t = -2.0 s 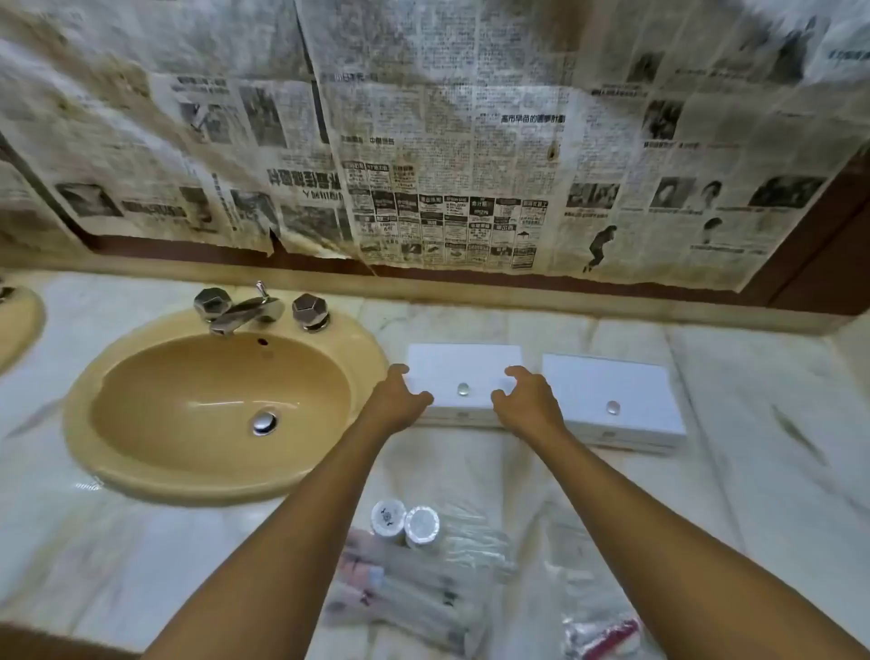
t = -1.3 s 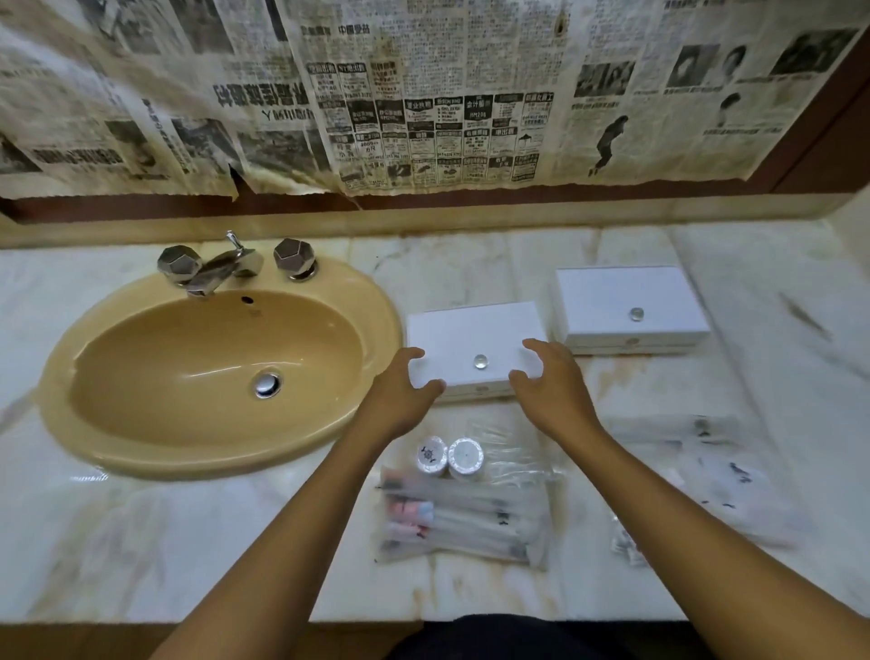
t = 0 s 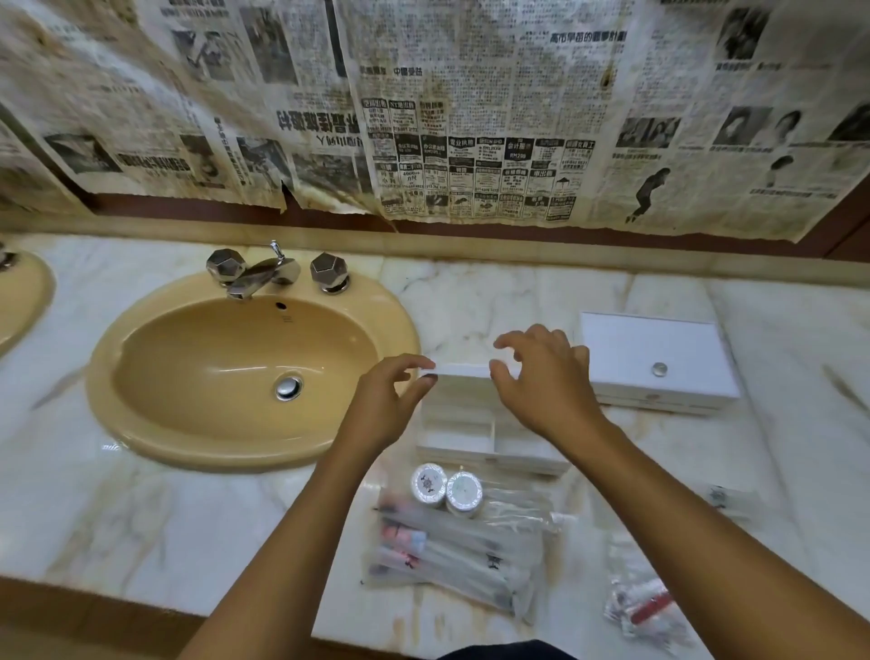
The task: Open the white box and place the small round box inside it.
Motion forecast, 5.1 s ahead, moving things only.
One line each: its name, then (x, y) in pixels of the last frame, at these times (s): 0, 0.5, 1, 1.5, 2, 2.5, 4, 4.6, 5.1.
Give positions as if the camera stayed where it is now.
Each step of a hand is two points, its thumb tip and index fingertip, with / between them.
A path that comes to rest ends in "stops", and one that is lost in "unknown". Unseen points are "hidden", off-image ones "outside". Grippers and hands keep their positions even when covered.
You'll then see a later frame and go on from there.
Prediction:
white hinged box: (487, 419) (498, 394) stops
small round box, greenish label: (464, 491) (464, 491) (464, 491) (461, 490) (452, 435) (434, 435) (434, 439) (434, 439) hidden
small round box, greenish label: hidden hidden hidden hidden (463, 495) (463, 495) (461, 495) (442, 428) (432, 438)
left hand: (431, 376)/(434, 368) (433, 320)/(448, 312) (424, 385)/(425, 359) (416, 415)/(428, 387) stops
right hand: (497, 355)/(495, 341) (467, 441)/(459, 421) (461, 470)/(457, 440) (449, 493)/(445, 451) (438, 437)/(457, 434) (420, 439)/(446, 438) (464, 495)/(457, 470) (433, 435)/(454, 430) (421, 438)/(447, 437)

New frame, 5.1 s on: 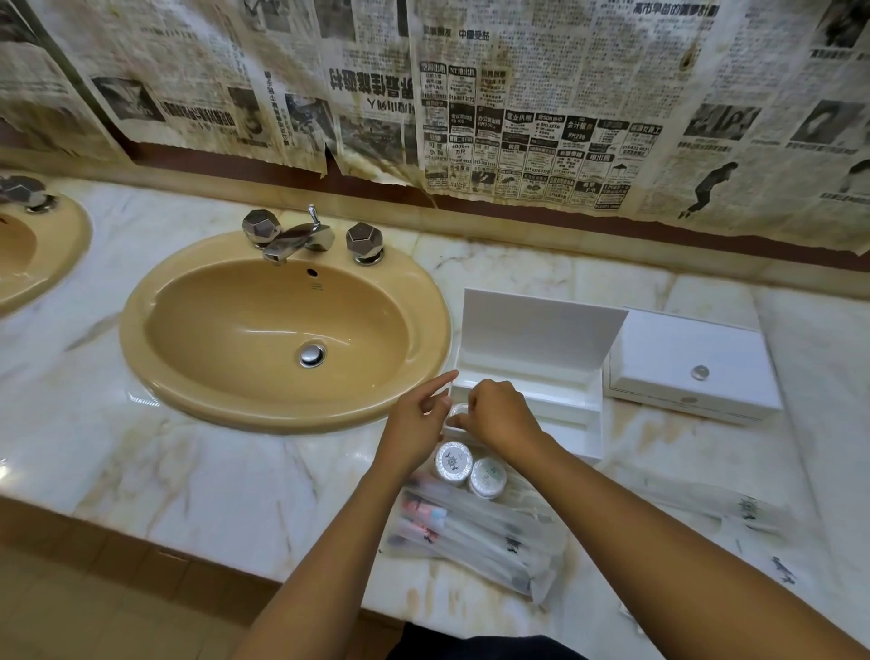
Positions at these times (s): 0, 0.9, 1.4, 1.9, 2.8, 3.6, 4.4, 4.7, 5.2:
small round box, greenish label: (488, 476) (488, 476) (484, 477) (477, 407) (465, 414) (467, 415) (467, 415) (467, 415) hidden
small round box, greenish label: hidden hidden hidden (485, 480) (485, 480) (485, 480) (484, 478) (480, 438) (462, 412)
right hand: (449, 417)/(475, 419) (484, 469)/(469, 441) (484, 476)/(485, 455) (466, 409)/(482, 396) (470, 408)/(469, 397) (497, 487)/(468, 468) (496, 481)/(480, 467) (474, 444)/(487, 435) (454, 415)/(482, 416)

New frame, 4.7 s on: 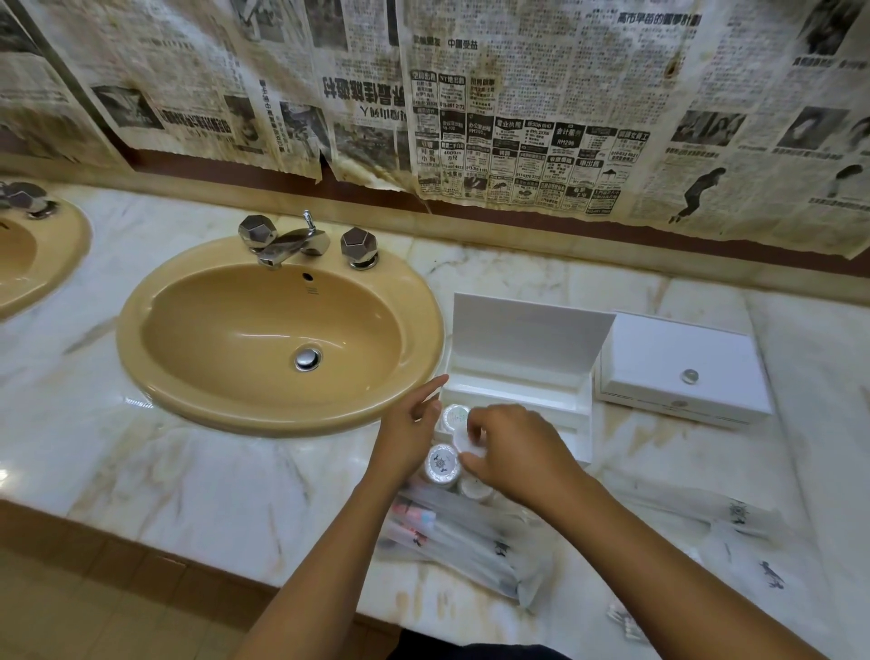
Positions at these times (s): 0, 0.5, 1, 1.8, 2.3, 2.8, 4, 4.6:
small round box, greenish label: (468, 441) (452, 416) (452, 418) (456, 421) (456, 421) hidden hidden hidden
small round box, greenish label: (474, 484) (474, 484) (474, 484) (472, 484) (474, 477) (453, 416) stops
right hand: (462, 447)/(475, 439) (444, 418)/(471, 419) (461, 416)/(469, 428) (493, 483)/(480, 480) (470, 479)/(482, 475) (450, 413)/(468, 416) (487, 486)/(479, 482) (477, 485)/(482, 474)

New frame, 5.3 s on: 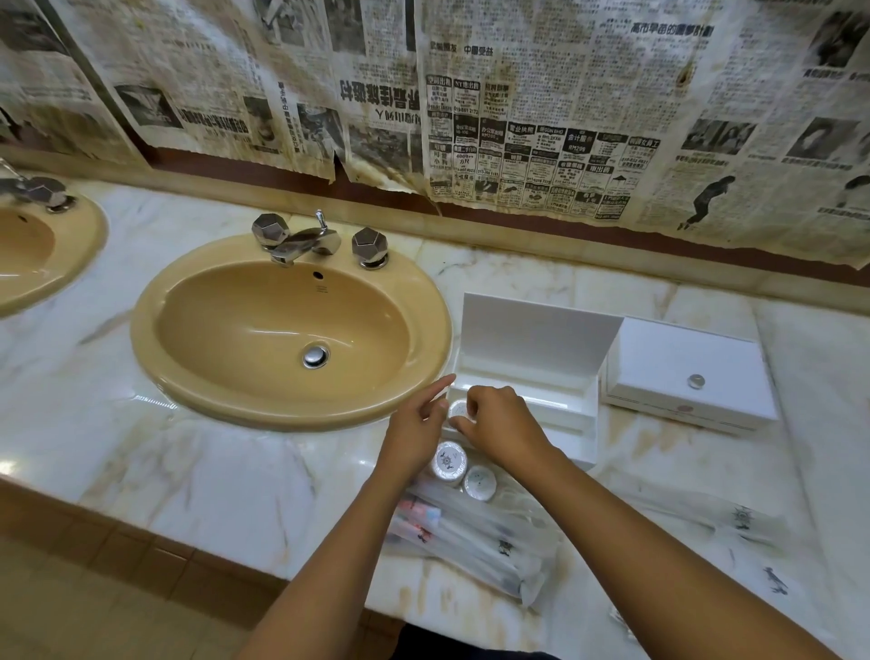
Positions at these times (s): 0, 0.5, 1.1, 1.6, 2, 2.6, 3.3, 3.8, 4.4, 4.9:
small round box, greenish label: (480, 482) (480, 482) (480, 482) (478, 481) (481, 451) (464, 413) stops
small round box, greenish label: hidden hidden hidden hidden (479, 486) (479, 486) (479, 486) (479, 486) (477, 484) (477, 446)
right hand: (451, 415)/(472, 416) (467, 415)/(470, 408) (490, 482)/(477, 467) (489, 485)/(481, 479) (476, 457)/(476, 441) (450, 413)/(475, 411) (475, 439)/(474, 436) (480, 488)/(458, 458) (478, 485)/(461, 465) (466, 449)/(475, 436)

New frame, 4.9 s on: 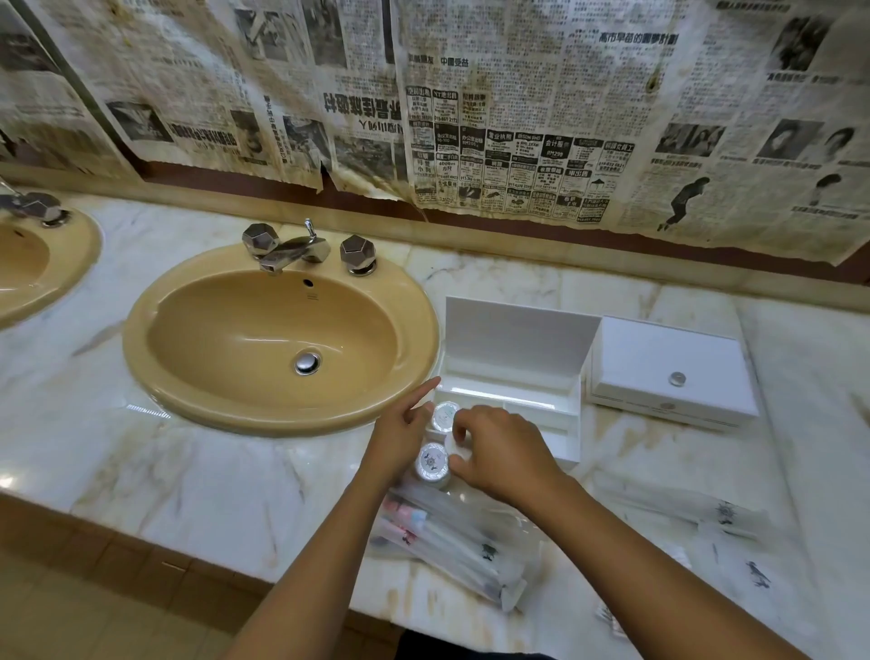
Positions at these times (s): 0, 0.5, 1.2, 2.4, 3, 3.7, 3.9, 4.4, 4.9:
small round box, greenish label: (459, 446) (448, 416) stops
small round box, black print: (431, 461) (431, 461) (431, 461) (432, 464) (480, 415) (477, 427) stops
right hand: (449, 450)/(458, 437) (442, 417)/(451, 405) (445, 425)/(445, 411) (433, 477)/(429, 459) (469, 421)/(478, 410) (494, 422)/(483, 421) (490, 421)/(479, 424) (437, 464)/(425, 464) (441, 472)/(434, 472)

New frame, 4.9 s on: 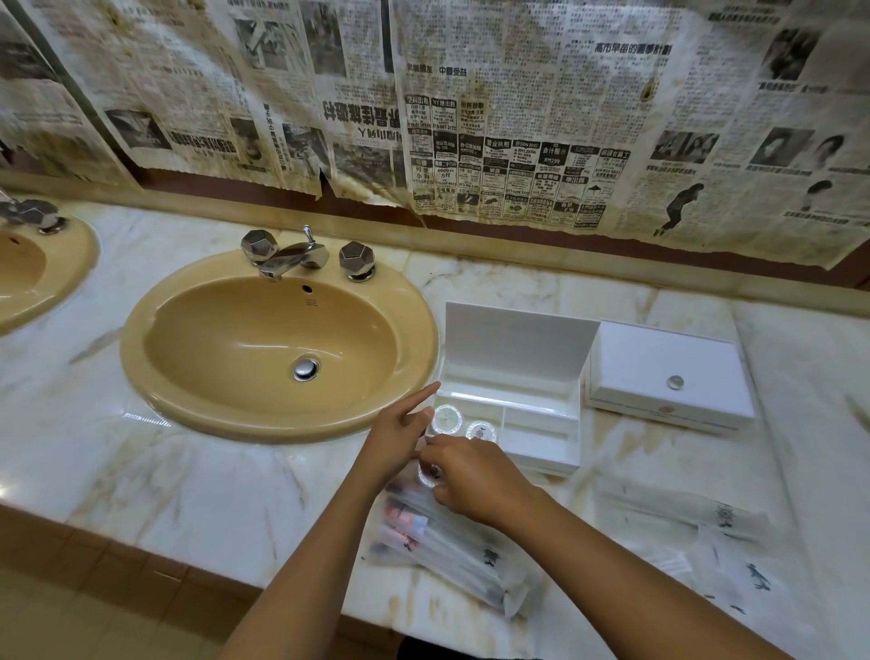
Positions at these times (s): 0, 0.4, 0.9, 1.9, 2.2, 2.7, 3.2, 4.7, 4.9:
small round box, black print: (431, 471) (472, 422) (478, 430) (479, 434) (480, 435) (480, 435) hidden hidden hidden
small round box, black print: hidden (433, 471) (433, 471) (433, 471) (433, 471) (431, 474) (487, 422) (479, 433) (479, 433)
right hand: (443, 477)/(435, 477) (458, 427)/(463, 409) (470, 428)/(481, 425) (444, 444)/(429, 438) (443, 477)/(424, 475) (438, 481)/(426, 471) (470, 428)/(475, 418) (446, 474)/(420, 474) (445, 474)/(419, 470)

